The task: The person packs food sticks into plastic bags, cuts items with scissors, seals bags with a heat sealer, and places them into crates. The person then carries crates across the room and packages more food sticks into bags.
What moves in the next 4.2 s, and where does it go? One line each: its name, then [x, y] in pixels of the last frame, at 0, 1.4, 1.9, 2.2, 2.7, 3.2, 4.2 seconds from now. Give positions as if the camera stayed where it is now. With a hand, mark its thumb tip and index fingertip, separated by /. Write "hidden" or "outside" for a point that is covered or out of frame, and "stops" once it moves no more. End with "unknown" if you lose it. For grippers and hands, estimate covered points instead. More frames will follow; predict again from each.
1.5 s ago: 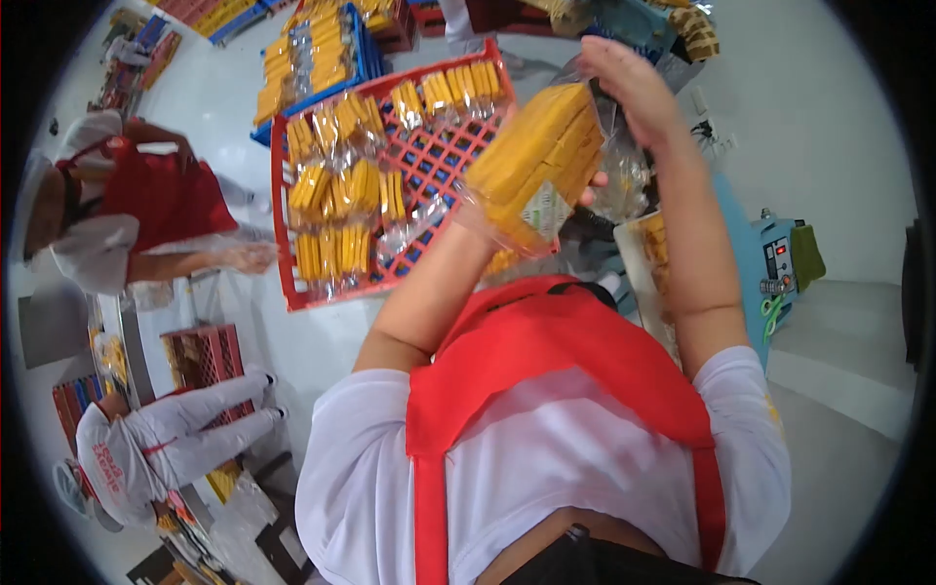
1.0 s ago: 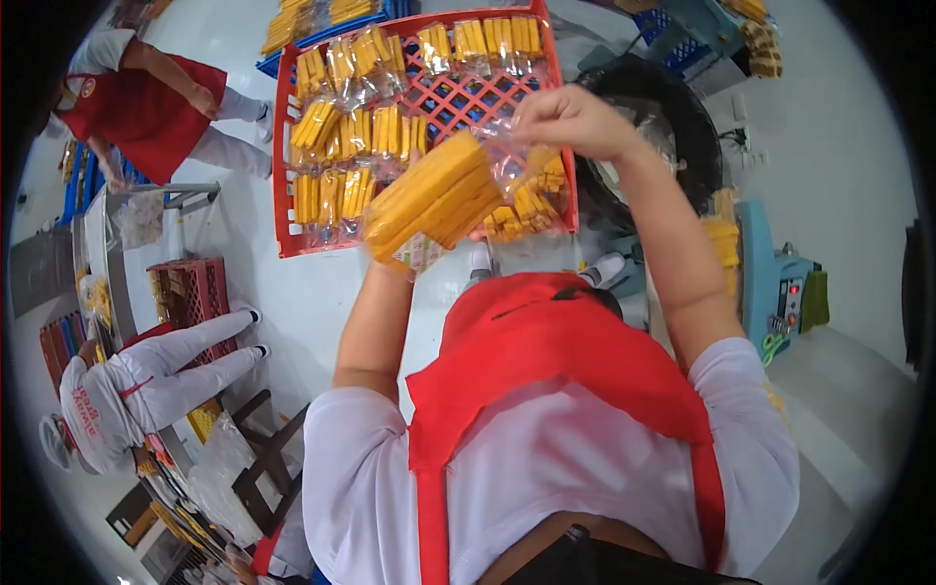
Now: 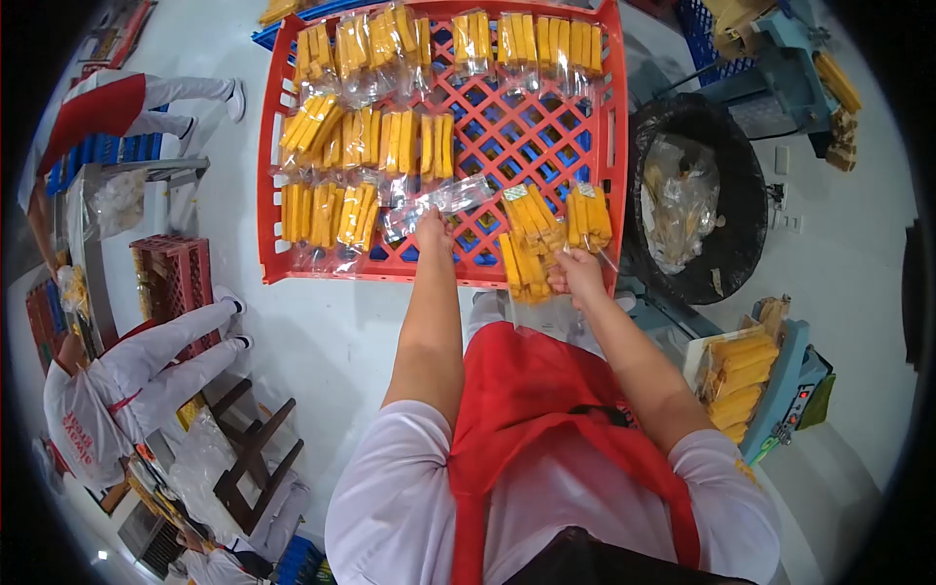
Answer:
clear bag of yellow food sticks: [556, 269] [734, 330] [819, 361] [830, 320] [838, 327] [726, 418] [573, 420]
left hand: [432, 207]/[436, 209] [766, 331]/[754, 295] [824, 407]/[856, 300] [824, 330]/[837, 255] [821, 359]/[842, 271] [666, 439]/[719, 294] [473, 257]/[549, 309]
right hand: [558, 249]/[557, 255] [757, 324]/[734, 301] [804, 400]/[807, 333] [813, 365]/[833, 307] [817, 371]/[820, 307] [844, 421]/[872, 360] [628, 502]/[668, 419]

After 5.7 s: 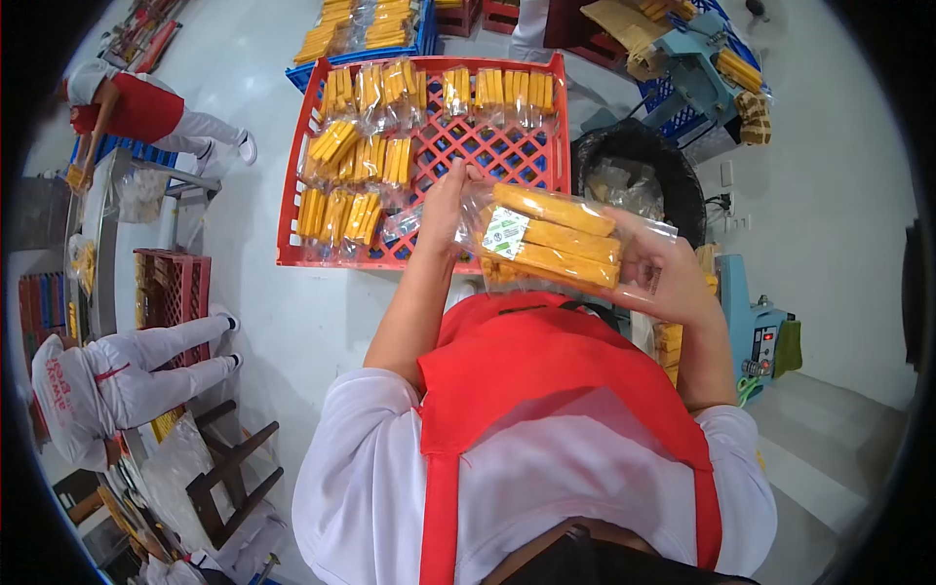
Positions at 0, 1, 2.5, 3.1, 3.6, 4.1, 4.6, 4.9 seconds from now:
clear bag of yellow food sticks: [553, 238] [550, 216] [591, 211] [573, 184] [561, 170] [617, 219] [608, 172] [632, 166]
left hand: [454, 162]/[480, 178] [493, 243]/[494, 161] [523, 245]/[525, 118] [510, 198]/[513, 116] [512, 174]/[533, 134] [568, 210]/[548, 151] [621, 207]/[592, 127] [634, 197]/[602, 98]
right hand: [605, 296]/[606, 221] [618, 280]/[627, 220] [674, 293]/[691, 221] [675, 271]/[671, 242] [670, 243]/[655, 203] [642, 194]/[648, 192] [736, 177]/[711, 165] [677, 202]/[628, 176]

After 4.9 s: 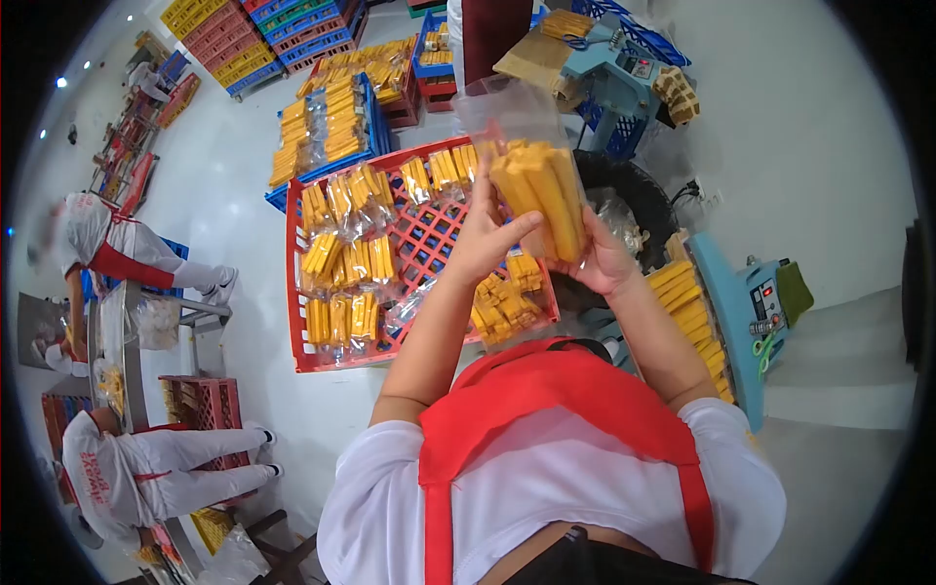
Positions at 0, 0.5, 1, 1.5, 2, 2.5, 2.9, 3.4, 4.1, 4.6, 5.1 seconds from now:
clear bag of yellow food sticks: [538, 197] [519, 207] [543, 227] [514, 214] [435, 234] [475, 257] [494, 250] [486, 268] [503, 259] [454, 229] [550, 268]
left hand: [541, 222]/[494, 153] [506, 208]/[478, 148] [520, 206]/[529, 180] [429, 252]/[456, 226] [370, 265]/[375, 222] [386, 254]/[414, 226] [399, 254]/[426, 232] [390, 263]/[418, 238] [412, 270]/[429, 220] [395, 243]/[422, 221] [551, 284]/[550, 209]
right hand: [590, 210]/[545, 206] [578, 215]/[537, 197] [556, 240]/[540, 206] [519, 244]/[509, 199] [608, 211]/[600, 163] [536, 291]/[508, 251] [543, 274]/[527, 249] [571, 304]/[550, 290] [562, 291]/[551, 276] [569, 264]/[555, 238] [581, 219]/[579, 219]

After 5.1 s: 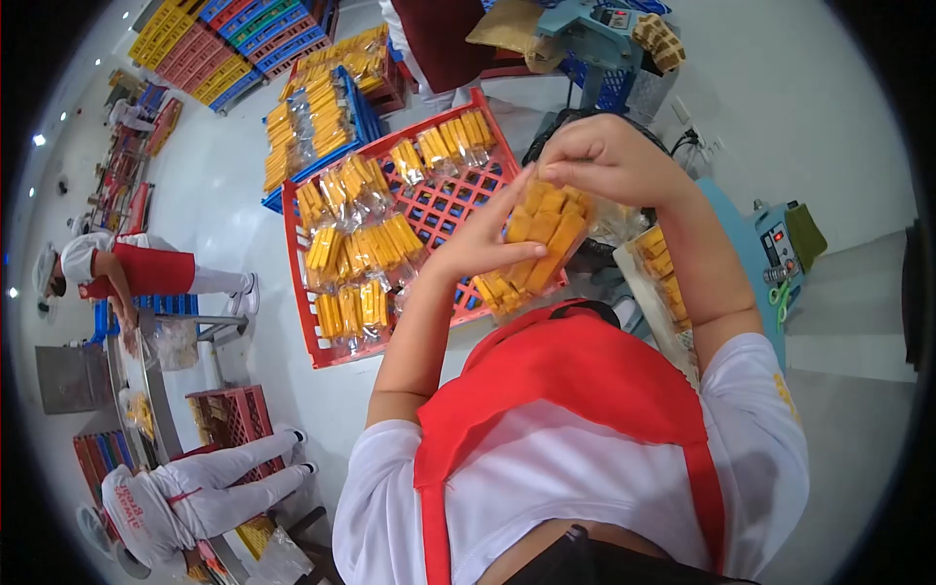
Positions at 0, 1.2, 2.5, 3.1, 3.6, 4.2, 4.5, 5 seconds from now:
clear bag of yellow food sticks: [547, 231] [548, 206] [488, 220] stops
left hand: [539, 247]/[529, 169] [535, 166]/[560, 162] [448, 413]/[439, 412] [433, 366]/[426, 366] [438, 336]/[436, 339] [456, 335]/[454, 337] [454, 357]/[451, 357] [495, 365]/[490, 361]
right hand: [554, 173]/[553, 173] [544, 140]/[531, 147] [487, 224]/[487, 232] [512, 256]/[512, 264] [615, 269]/[606, 269] [797, 328]/[792, 322] [832, 293]/[834, 292] [793, 230]/[796, 226]

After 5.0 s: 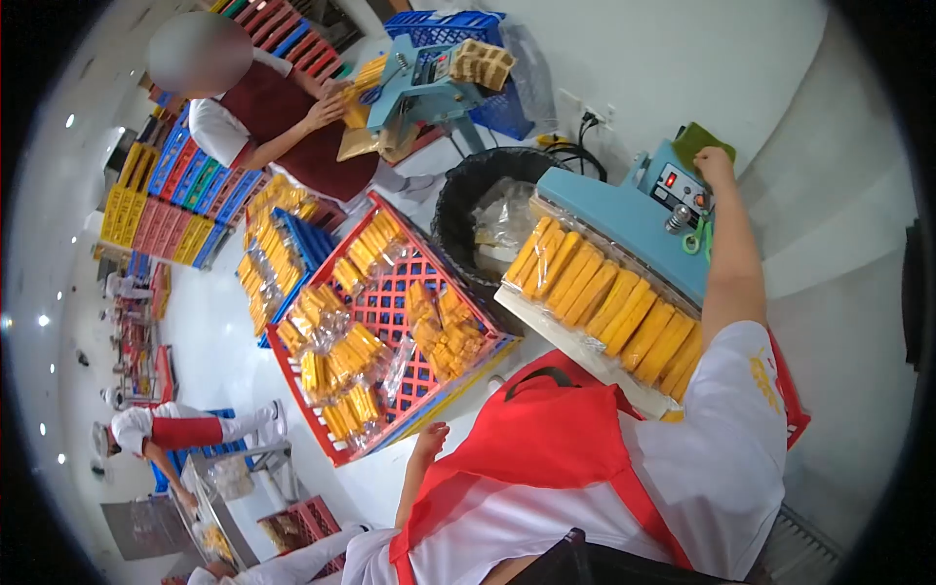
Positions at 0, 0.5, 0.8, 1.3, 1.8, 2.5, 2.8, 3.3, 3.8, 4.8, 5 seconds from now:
clear bag of yellow food sticks: [541, 256] [541, 256] [541, 256] [541, 256] [541, 256] [539, 269] [533, 266] [515, 263] [585, 281] [664, 453] [709, 473]
clear bag of yellow food sticks: [686, 369] [686, 369] [686, 369] [686, 369] [686, 369] [686, 369] [693, 348] [684, 376] [621, 317] [702, 468] [728, 497]
left hand: [447, 427]/[447, 423] [471, 311]/[468, 304] [570, 230]/[571, 217] [576, 246]/[572, 228] [556, 270]/[546, 221] [549, 272]/[538, 224] [539, 265]/[537, 245] [518, 260]/[524, 253] [577, 266]/[588, 260] [667, 424]/[679, 418] [718, 451]/[719, 455]
right hand: [690, 159]/[694, 152] [623, 183]/[630, 165] [575, 260]/[598, 242] [568, 267]/[592, 252] [606, 291]/[632, 273] [660, 326]/[685, 313] [688, 354]/[714, 345] [673, 389]/[720, 375] [610, 320]/[662, 310] [732, 508]/[749, 454] [744, 503]/[745, 482]

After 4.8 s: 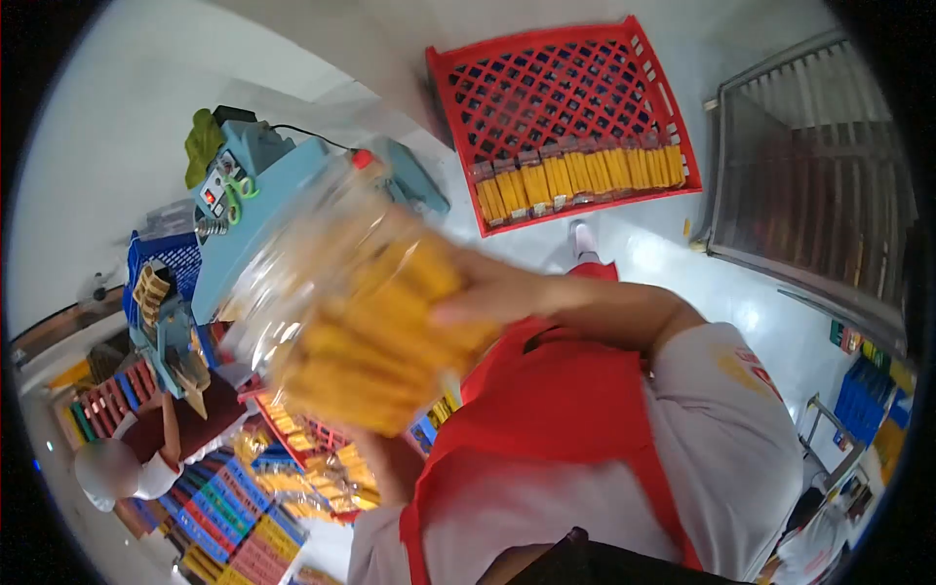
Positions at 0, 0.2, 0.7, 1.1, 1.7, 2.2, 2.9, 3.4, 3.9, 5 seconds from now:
clear bag of yellow food sticks: [344, 366] [536, 214] [507, 135] [486, 139] [534, 125] [524, 134] stops
clear bag of yellow food sticks: [321, 266] [321, 266] [321, 266] [321, 266] [321, 266] [321, 266] [321, 266] [351, 250] [574, 103] [567, 115]
clear bag of yellow food sticks: [417, 300] [597, 202] [539, 134] [511, 139] [560, 124] [546, 127] stops
left hand: [331, 337]/[352, 303] [488, 211]/[513, 200] [489, 130]/[502, 131] [476, 131]/[472, 134] [530, 120]/[519, 116] [526, 158]/[520, 150] [367, 421]/[370, 425] [353, 259]/[325, 253] [367, 211]/[338, 211] [371, 256]/[354, 257]
right hand: [435, 323]/[391, 235] [611, 184]/[591, 161] [546, 122]/[539, 125] [513, 129]/[509, 130] [563, 119]/[566, 118] [551, 135]/[556, 119] [538, 193]/[539, 197] [361, 244]/[357, 208] [578, 104]/[579, 90] [600, 206]/[595, 191]

